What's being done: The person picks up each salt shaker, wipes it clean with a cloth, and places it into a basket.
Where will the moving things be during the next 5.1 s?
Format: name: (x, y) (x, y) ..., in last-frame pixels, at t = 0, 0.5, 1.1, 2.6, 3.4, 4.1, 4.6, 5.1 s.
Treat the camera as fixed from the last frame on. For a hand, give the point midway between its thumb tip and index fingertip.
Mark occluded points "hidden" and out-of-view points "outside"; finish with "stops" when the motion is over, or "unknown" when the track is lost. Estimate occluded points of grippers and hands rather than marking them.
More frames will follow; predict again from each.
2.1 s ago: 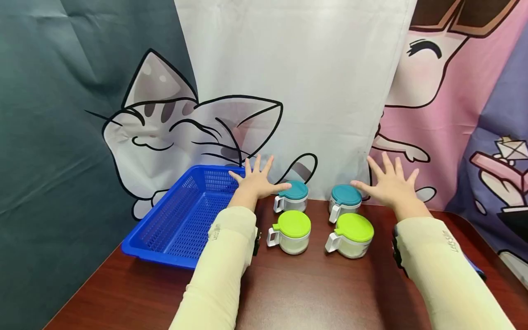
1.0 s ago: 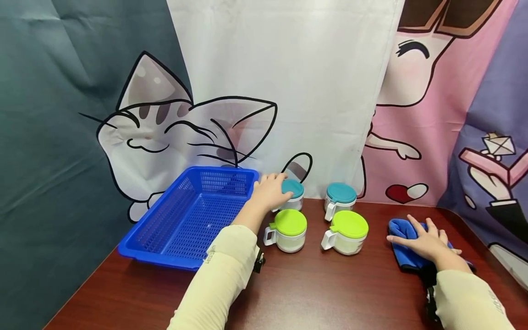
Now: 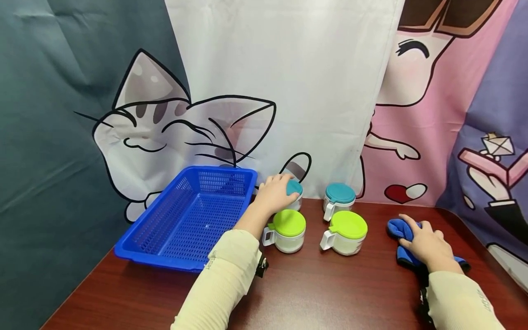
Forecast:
green-lidded salt shaker: (346, 233) (346, 233) (346, 233) (346, 233) (347, 232) (348, 233) (349, 230) (346, 216)
blue cloth: (410, 246) (411, 244) (417, 224) (429, 223) (423, 222) (420, 224) (421, 223) (416, 218)
left hand: (296, 184) (297, 184) (310, 185) (334, 229) (328, 234) (331, 236) (330, 229) (322, 210)
right hand: (401, 229) (407, 234) (408, 210) (413, 199) (408, 201) (406, 201) (408, 200) (400, 195)

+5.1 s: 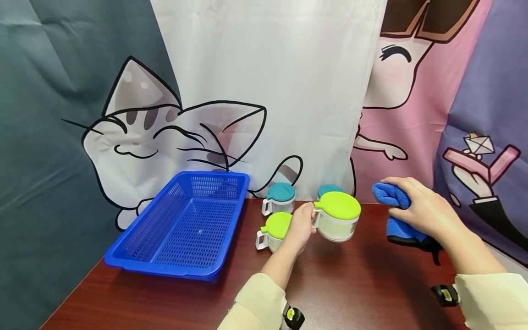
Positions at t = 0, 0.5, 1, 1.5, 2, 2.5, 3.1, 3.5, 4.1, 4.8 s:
green-lidded salt shaker: (337, 216) (330, 215) (325, 209) (322, 198) (320, 205) (319, 207) (318, 208) (316, 207) (318, 203) (314, 206)
blue cloth: (403, 216) (386, 213) (372, 208) (356, 192) (348, 200) (346, 207) (345, 209) (343, 209) (349, 199) (333, 208)
left hand: (313, 211) (304, 209) (298, 206) (296, 193) (297, 199) (295, 201) (294, 201) (293, 200) (293, 201) (298, 201)
right hand: (388, 195) (368, 192) (353, 187) (337, 173) (328, 184) (323, 190) (319, 191) (316, 191) (329, 183) (310, 190)

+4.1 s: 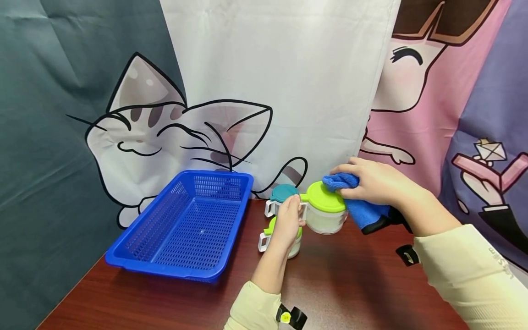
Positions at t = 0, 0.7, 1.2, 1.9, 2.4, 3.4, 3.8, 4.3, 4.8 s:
green-lidded salt shaker: (325, 207) (320, 210) (322, 204) (319, 211) (328, 210) (315, 191) (309, 187) stops
blue cloth: (357, 204) (340, 213) (350, 204) (339, 212) (357, 209) (350, 199) (336, 219) (325, 228) (325, 231)
left hand: (299, 204) (303, 204) (297, 201) (305, 203) (306, 206) (293, 196) (294, 194) (301, 195) (300, 195)
right hand: (336, 187) (316, 193) (330, 185) (317, 191) (336, 190) (342, 177) (333, 194) (320, 207) (317, 205)

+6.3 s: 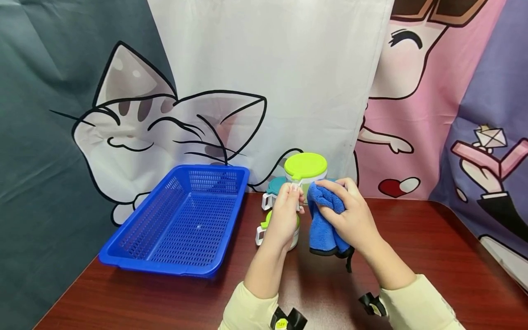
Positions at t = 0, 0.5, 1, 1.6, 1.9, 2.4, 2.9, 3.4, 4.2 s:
green-lidded salt shaker: (306, 177) (305, 178) (310, 180) (308, 181) (307, 182) (308, 185) (309, 185) (309, 186) (313, 188)
blue cloth: (326, 221) (326, 215) (328, 218) (331, 216) (334, 217) (337, 215) (337, 216) (338, 216) (344, 214)
left hand: (299, 190) (299, 190) (299, 193) (290, 194) (285, 196) stops
right hand: (319, 193) (325, 189) (328, 192) (332, 189) (333, 190) (336, 188) (334, 187) (338, 188) (343, 183)

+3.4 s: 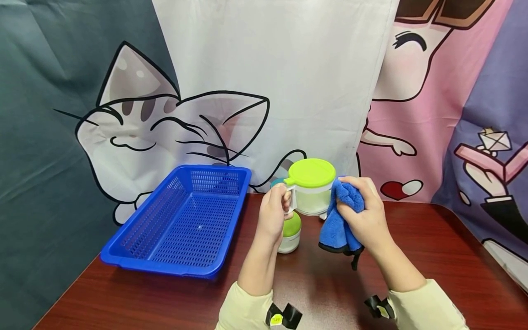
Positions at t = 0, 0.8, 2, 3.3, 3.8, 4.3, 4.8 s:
green-lidded salt shaker: (312, 187) (316, 189) (314, 197) (305, 204) (306, 210) (311, 215) (312, 218)
blue cloth: (341, 218) (347, 216) (349, 221) (342, 229) (344, 232) (351, 233) (355, 233)
left hand: (284, 197) (284, 197) (278, 197) (268, 193) (274, 193) (278, 193) (279, 196)
right hand: (340, 190) (346, 185) (342, 190) (335, 199) stops

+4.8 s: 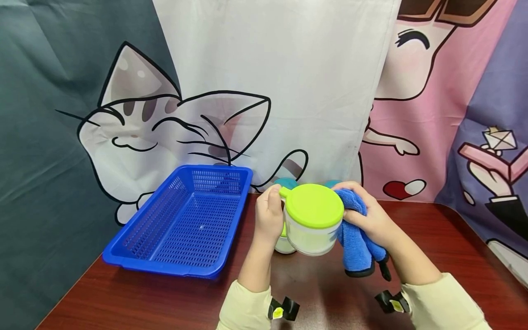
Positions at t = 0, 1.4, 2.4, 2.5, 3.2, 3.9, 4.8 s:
green-lidded salt shaker: (314, 218) (313, 228) (318, 240) (318, 240) (310, 224) (302, 210) (299, 205)
blue cloth: (357, 234) (357, 234) (361, 239) (361, 239) (352, 232) (340, 228) (335, 226)
left hand: (280, 196) (283, 199) (296, 204) (296, 204) (281, 198) (266, 196) (264, 195)
right hand: (338, 201) (328, 202) (321, 208) (320, 208) (326, 200) (327, 197) (326, 195)

